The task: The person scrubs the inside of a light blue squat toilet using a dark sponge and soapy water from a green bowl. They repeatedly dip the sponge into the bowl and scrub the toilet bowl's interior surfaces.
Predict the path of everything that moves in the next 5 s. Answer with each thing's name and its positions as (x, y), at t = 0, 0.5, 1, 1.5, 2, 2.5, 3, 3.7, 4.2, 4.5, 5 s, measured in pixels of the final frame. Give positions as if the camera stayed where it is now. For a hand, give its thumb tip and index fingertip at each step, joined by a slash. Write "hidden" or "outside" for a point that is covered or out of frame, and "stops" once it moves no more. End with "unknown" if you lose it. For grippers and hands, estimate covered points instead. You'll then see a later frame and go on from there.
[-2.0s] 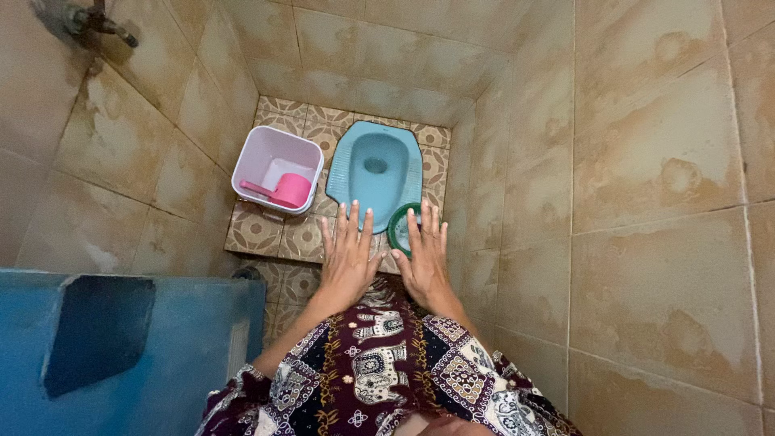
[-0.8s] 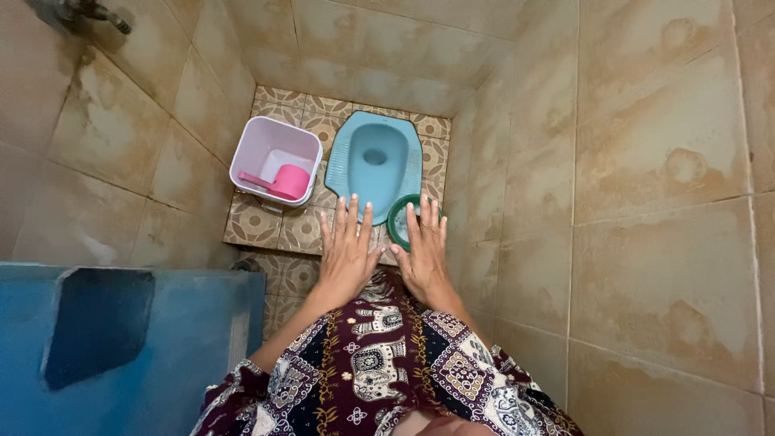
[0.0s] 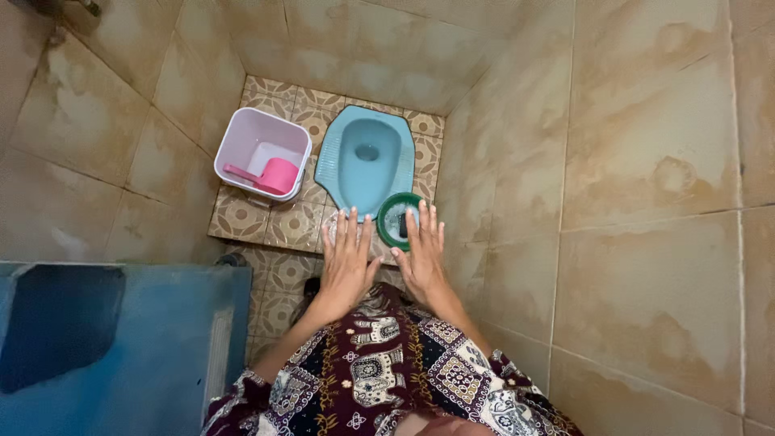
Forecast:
dark scrubbing sponge: (403, 225) (403, 225) (403, 225) (403, 225) (403, 225) (392, 227) (359, 205) (342, 196) (340, 196) (338, 191) (339, 185)
left hand: (381, 256)/(365, 214) (364, 249)/(354, 209) (360, 239)/(352, 208) (367, 242)/(361, 220) (375, 242)/(367, 228) (381, 242)/(375, 230) (350, 218)/(338, 205) (348, 214)/(339, 202) (345, 212)/(337, 200) (341, 208)/(331, 199) (338, 209)/(331, 198)
right hand: (392, 245)/(410, 207) (375, 243)/(393, 207) (372, 235)/(383, 207) (389, 234)/(401, 218) (411, 234)/(419, 228) (400, 235)/(408, 224) (364, 205)/(368, 195) (352, 210)/(355, 199) (351, 209)/(355, 200) (347, 202)/(350, 192) (344, 196)/(349, 186)

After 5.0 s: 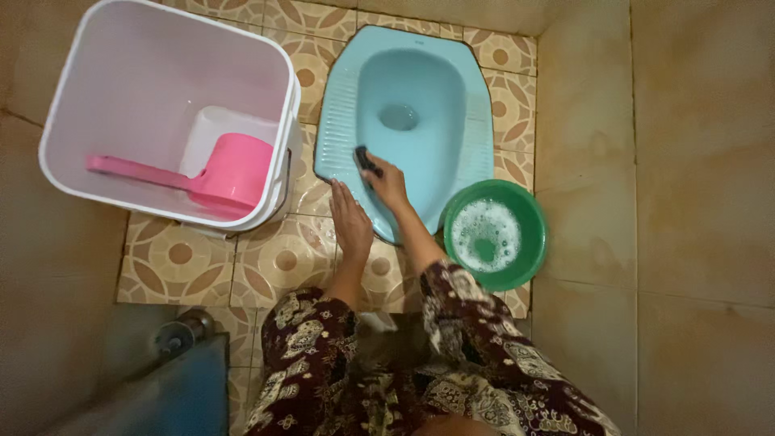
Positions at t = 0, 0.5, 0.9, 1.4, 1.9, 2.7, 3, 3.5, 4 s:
dark scrubbing sponge: (367, 162) (359, 161) (343, 175) (338, 173) (336, 171) (407, 213) (410, 175) (413, 170) (403, 157)
left hand: (356, 200)/(340, 181) (356, 199)/(341, 178) (357, 197)/(333, 179) (355, 200)/(336, 181) (353, 199)/(338, 179) (381, 199)/(367, 174) (386, 204)/(370, 179) (385, 195)/(366, 170) (377, 186)/(359, 164)
right hand: (363, 173)/(370, 153) (362, 175)/(361, 151) (358, 190)/(348, 168) (354, 186)/(346, 165) (350, 181)/(342, 157) (400, 220)/(399, 202) (396, 186)/(400, 174) (398, 183)/(400, 164) (389, 176)/(394, 156)

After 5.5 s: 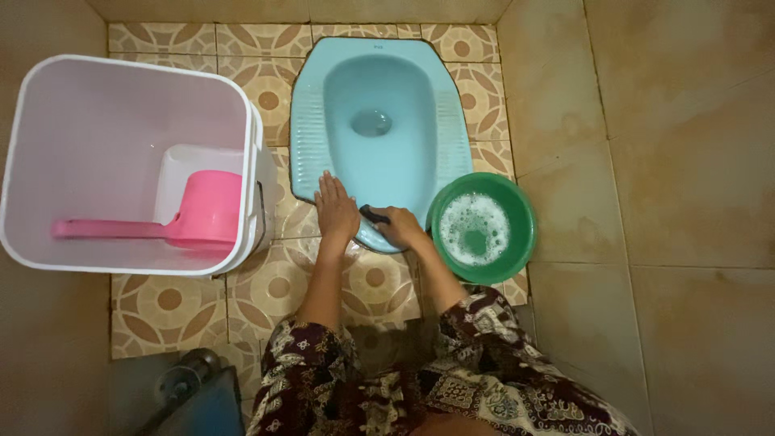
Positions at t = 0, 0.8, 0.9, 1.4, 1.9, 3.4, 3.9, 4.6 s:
dark scrubbing sponge: (374, 216) (437, 199) (428, 201) (408, 200) (407, 205) (394, 206) (402, 203) (386, 192)
left hand: (353, 199)/(333, 178) (414, 204)/(412, 198) (427, 200)/(415, 189) (412, 199)/(399, 191) (408, 204)/(398, 197) (396, 207)/(380, 202) (404, 203)/(390, 197) (383, 197)/(376, 187)
right hand: (377, 226)/(371, 207) (432, 212)/(443, 189) (426, 219)/(433, 194) (461, 202)/(450, 201) (480, 137)/(462, 132) (456, 137)/(440, 144) (462, 204)/(459, 217) (383, 191)/(385, 165)

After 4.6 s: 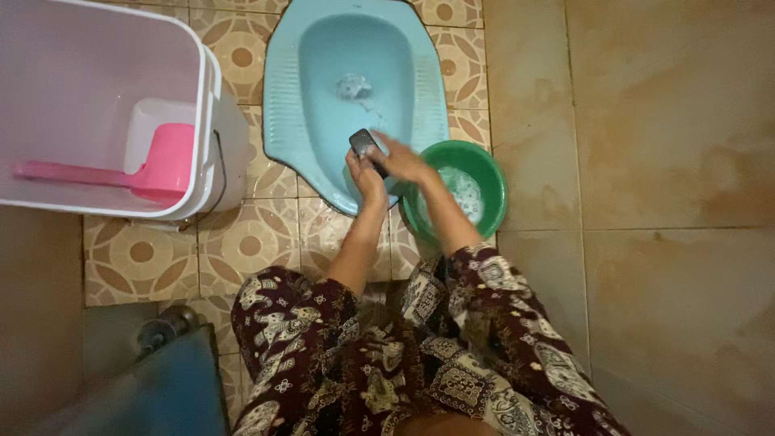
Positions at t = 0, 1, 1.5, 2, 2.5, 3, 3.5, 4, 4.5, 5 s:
dark scrubbing sponge: (367, 150) (344, 110) (343, 106) (323, 119) (318, 121) (308, 121) (338, 147) (354, 152) (346, 141) (347, 136)
left hand: (364, 155)/(358, 145) (331, 151)/(298, 125) (318, 151)/(296, 123) (321, 156)/(299, 127) (315, 154)/(290, 126) (315, 156)/(286, 126) (318, 155)/(297, 126) stops
right hand: (361, 147)/(366, 120) (344, 119)/(352, 96) (343, 114)/(349, 96) (317, 126)/(323, 107) (313, 132)/(316, 107) (313, 136)/(305, 109) (339, 155)/(340, 137) (357, 166)/(356, 146) (348, 153)/(349, 133) (349, 150)/(348, 129)

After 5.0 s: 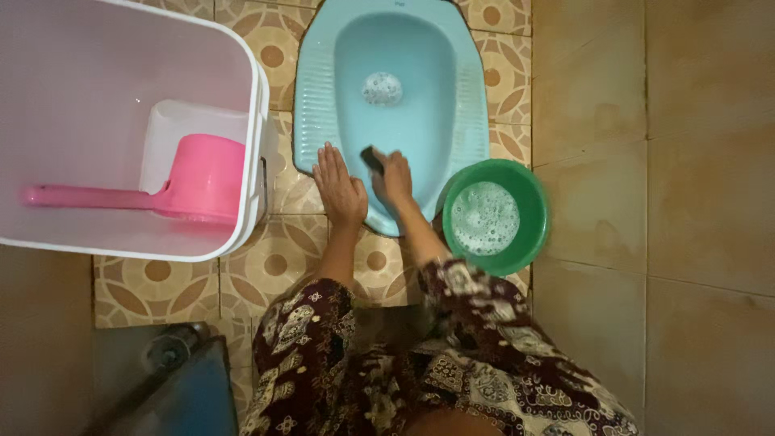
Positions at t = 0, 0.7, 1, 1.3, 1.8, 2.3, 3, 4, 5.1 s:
dark scrubbing sponge: (373, 159) (378, 183) (384, 153) (374, 178) (384, 177) (378, 147) (375, 170) (391, 186) (416, 195)
green plastic bowl: (494, 217) (494, 217) (494, 217) (494, 217) (494, 217) (494, 217) (494, 217) (494, 217) (480, 209)
left hand: (351, 179)/(332, 149) (375, 181)/(359, 159) (373, 178)/(353, 155) (374, 176)/(355, 154) (380, 175)/(361, 153) (377, 172)/(361, 147) (356, 162)/(344, 137) (397, 185)/(387, 182) (432, 205)/(419, 191)
right hand: (374, 174)/(375, 152) (380, 189)/(378, 177) (382, 164)/(389, 145) (370, 182)/(379, 172) (381, 185)/(388, 169) (381, 149)/(386, 136) (375, 188)/(379, 164) (400, 205)/(402, 189) (493, 158)/(482, 150)

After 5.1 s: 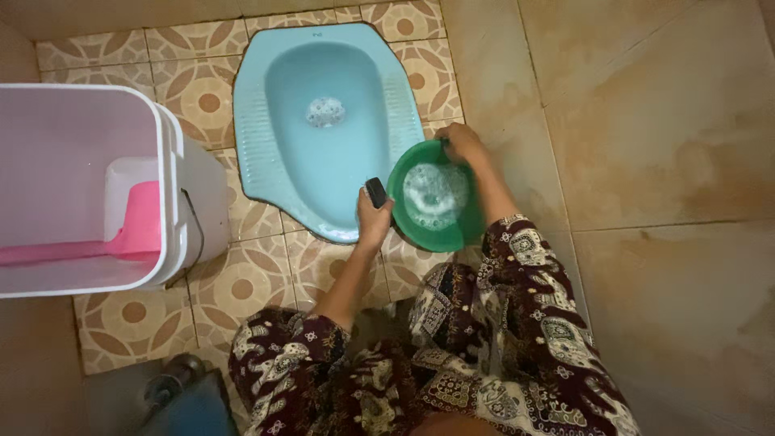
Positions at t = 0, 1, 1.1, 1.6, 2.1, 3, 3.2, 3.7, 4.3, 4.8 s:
dark scrubbing sponge: (375, 193) (296, 200) (305, 199) (373, 189) (371, 165) (350, 174) (366, 192) (364, 190) (360, 178) (357, 186)
green plastic bowl: (441, 195) (327, 256) (310, 258) (296, 250) stops
left hand: (391, 199)/(378, 189) (301, 212)/(285, 203) (316, 207)/(298, 203) (386, 194)/(359, 182) (392, 225)/(380, 203) (384, 221)/(371, 208) (384, 221)/(375, 214) (380, 217)/(362, 204) (375, 218)/(353, 196) (372, 217)/(348, 195)
right hand: (450, 144)/(438, 139) (375, 230)/(382, 222) (364, 237)/(373, 228) (398, 224)/(387, 228) (373, 172)/(371, 164) (355, 186)/(349, 167) (374, 192)/(365, 187) (374, 195)/(361, 187) (369, 181)/(360, 176) (368, 193)/(355, 183)

